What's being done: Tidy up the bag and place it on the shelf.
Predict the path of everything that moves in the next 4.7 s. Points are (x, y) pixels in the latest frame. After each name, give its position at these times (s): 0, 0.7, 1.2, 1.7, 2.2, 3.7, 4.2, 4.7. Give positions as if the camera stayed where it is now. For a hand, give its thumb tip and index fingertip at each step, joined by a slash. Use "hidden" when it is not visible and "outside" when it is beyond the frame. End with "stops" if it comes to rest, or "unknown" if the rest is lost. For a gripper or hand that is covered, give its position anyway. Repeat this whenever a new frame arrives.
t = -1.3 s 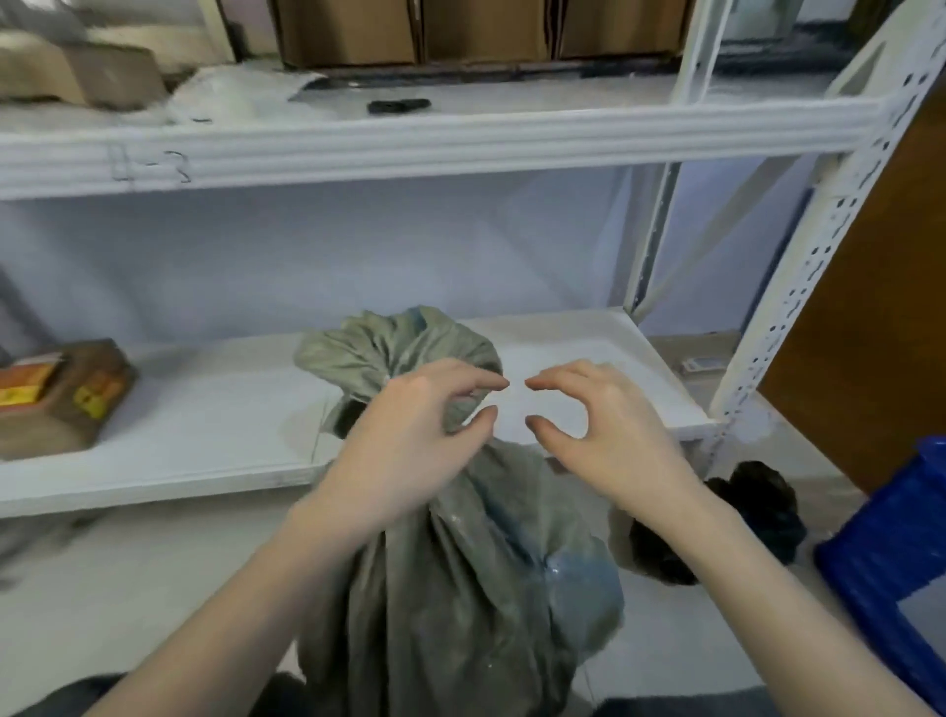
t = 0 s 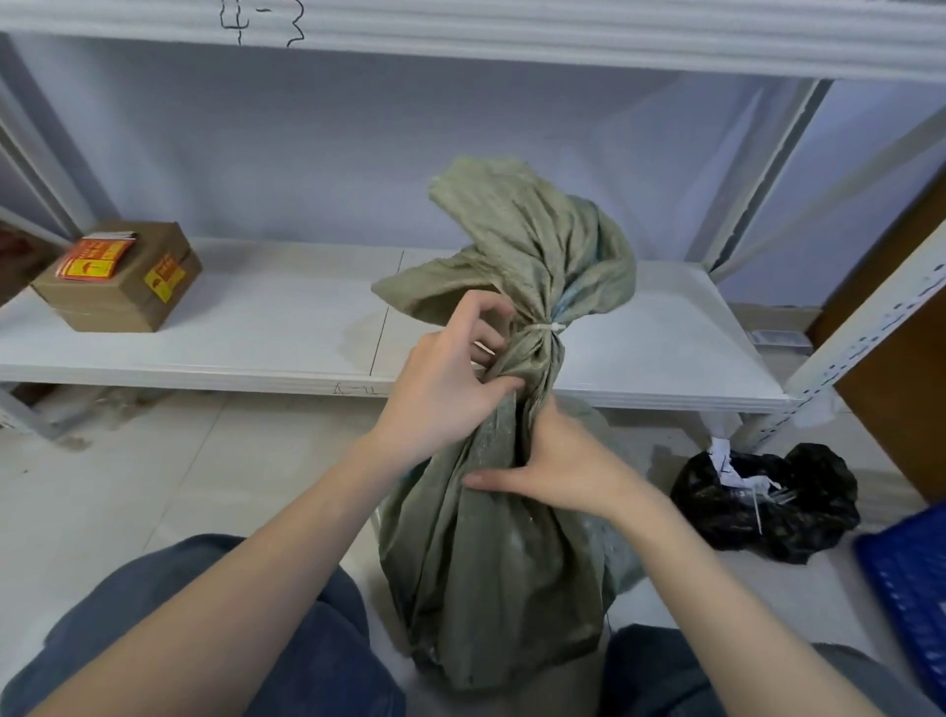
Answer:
green woven sack: (500, 480) (496, 482) (523, 391) (548, 245) (531, 269) (535, 221) (531, 215) (521, 200)
left hand: (522, 383)/(516, 317) (505, 494)/(472, 360) (560, 386)/(494, 225) (553, 216)/(503, 21) (507, 223)/(516, 142) (494, 312)/(500, 203) (509, 310)/(501, 214) (507, 282)/(491, 199)
right hand: (459, 479)/(503, 369) (549, 396)/(528, 389) (584, 269)/(556, 227) (631, 59)/outside (572, 161)/(571, 69) (516, 315)/(533, 213) (514, 284)/(532, 188) (538, 267)/(535, 203)

